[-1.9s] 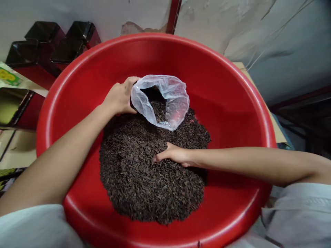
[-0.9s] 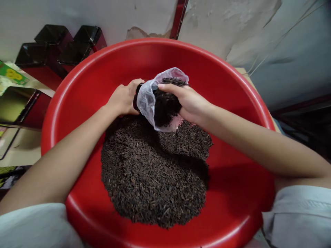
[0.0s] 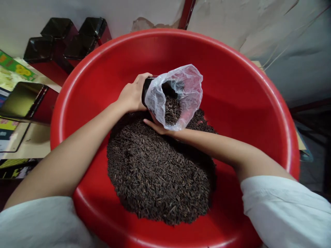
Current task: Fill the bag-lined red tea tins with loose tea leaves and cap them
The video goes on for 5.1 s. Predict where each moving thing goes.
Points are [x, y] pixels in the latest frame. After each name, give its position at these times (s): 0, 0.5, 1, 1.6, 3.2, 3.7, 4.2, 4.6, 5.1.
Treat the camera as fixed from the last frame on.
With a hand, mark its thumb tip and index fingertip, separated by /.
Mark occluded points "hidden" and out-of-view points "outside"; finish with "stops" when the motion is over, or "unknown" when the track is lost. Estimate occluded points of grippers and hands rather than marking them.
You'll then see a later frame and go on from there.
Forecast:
red tea tin: [157, 95] [158, 96] [156, 94] [157, 95] [157, 73] [159, 84] [160, 95] stops
clear plastic liner bag: [174, 96] [173, 97] [171, 97] [169, 94] [155, 42] [164, 69] [172, 91] stops
left hand: [150, 106]/[151, 77] [151, 105]/[152, 77] [149, 106]/[150, 77] [148, 106]/[151, 76] [152, 95]/[138, 64] unknown
right hand: [142, 120]/[144, 107] [136, 152]/[132, 132] [167, 187]/[155, 164] [176, 145]/[166, 134] [166, 131]/[175, 120] [170, 152]/[165, 135] unknown

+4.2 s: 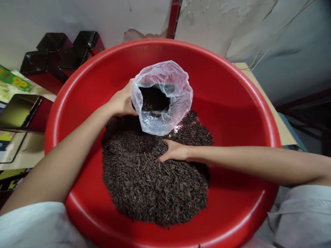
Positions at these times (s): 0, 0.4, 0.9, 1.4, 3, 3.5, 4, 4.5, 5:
clear plastic liner bag: [162, 96] [164, 96] [164, 96] [161, 95] [169, 96] [167, 96] [166, 97] [160, 93] [157, 85]
left hand: [144, 115]/[148, 83] [143, 115]/[148, 81] [143, 114]/[147, 82] [145, 114]/[148, 81] [145, 115]/[147, 82] [145, 114]/[145, 83] [145, 114]/[145, 83] [145, 113]/[147, 87] [143, 111]/[141, 80]

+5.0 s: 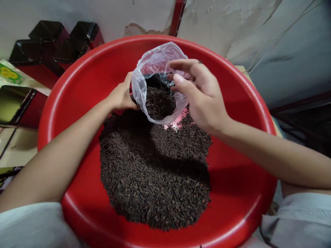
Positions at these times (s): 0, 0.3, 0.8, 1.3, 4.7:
red tea tin: [151, 95] [150, 80] [149, 80] [155, 101] [168, 109]
clear plastic liner bag: [159, 83] [153, 59] [147, 55] [169, 97] [180, 91]
left hand: [144, 109]/[142, 76] [143, 101]/[132, 70] [141, 99]/[130, 70] [145, 113]/[147, 81] [150, 125]/[145, 112]
right hand: [174, 77]/[169, 71] [166, 134]/[165, 135] [166, 132]/[175, 122] [159, 160]/[157, 141] [164, 123]/[164, 114]

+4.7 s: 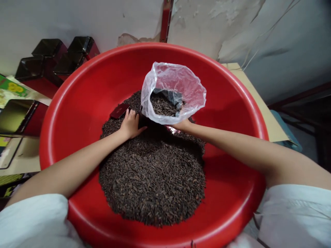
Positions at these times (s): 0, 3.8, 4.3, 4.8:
left hand: [147, 127]/[142, 115] [172, 179]/[170, 159] [194, 182]/[195, 160] [167, 104]/[166, 91]

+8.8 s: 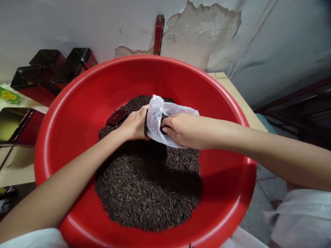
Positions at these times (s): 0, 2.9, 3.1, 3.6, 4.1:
red tea tin: [156, 125] [155, 119] [157, 121] [154, 121] [155, 119]
clear plastic liner bag: [164, 121] [157, 107] [159, 111] [155, 109] [160, 105]
left hand: [149, 136]/[152, 111] [149, 121]/[147, 112] [152, 121]/[153, 112] [146, 116]/[146, 110] [151, 119]/[158, 113]
right hand: [165, 128]/[168, 134] [161, 119]/[161, 105] [160, 119]/[160, 109] [154, 120]/[155, 106] [158, 105]/[154, 108]

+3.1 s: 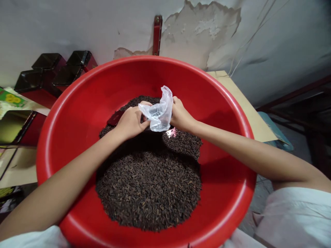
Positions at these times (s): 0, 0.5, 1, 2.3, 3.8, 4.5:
clear plastic liner bag: [158, 112] [154, 109] [159, 105] [155, 125] [150, 115] [154, 116]
dark red tin lid: [115, 119] [115, 119] [115, 119] [115, 119] [119, 117] [106, 89]
left hand: [152, 121]/[152, 112] [145, 116]/[145, 111] [150, 120]/[157, 113] [158, 124]/[156, 118] [126, 123]/[116, 117] [101, 92]/[101, 91]
right hand: [160, 119]/[160, 109] [153, 120]/[154, 106] [157, 105]/[153, 109] [154, 113]/[154, 115] [151, 117]/[152, 105] [166, 101]/[164, 101]

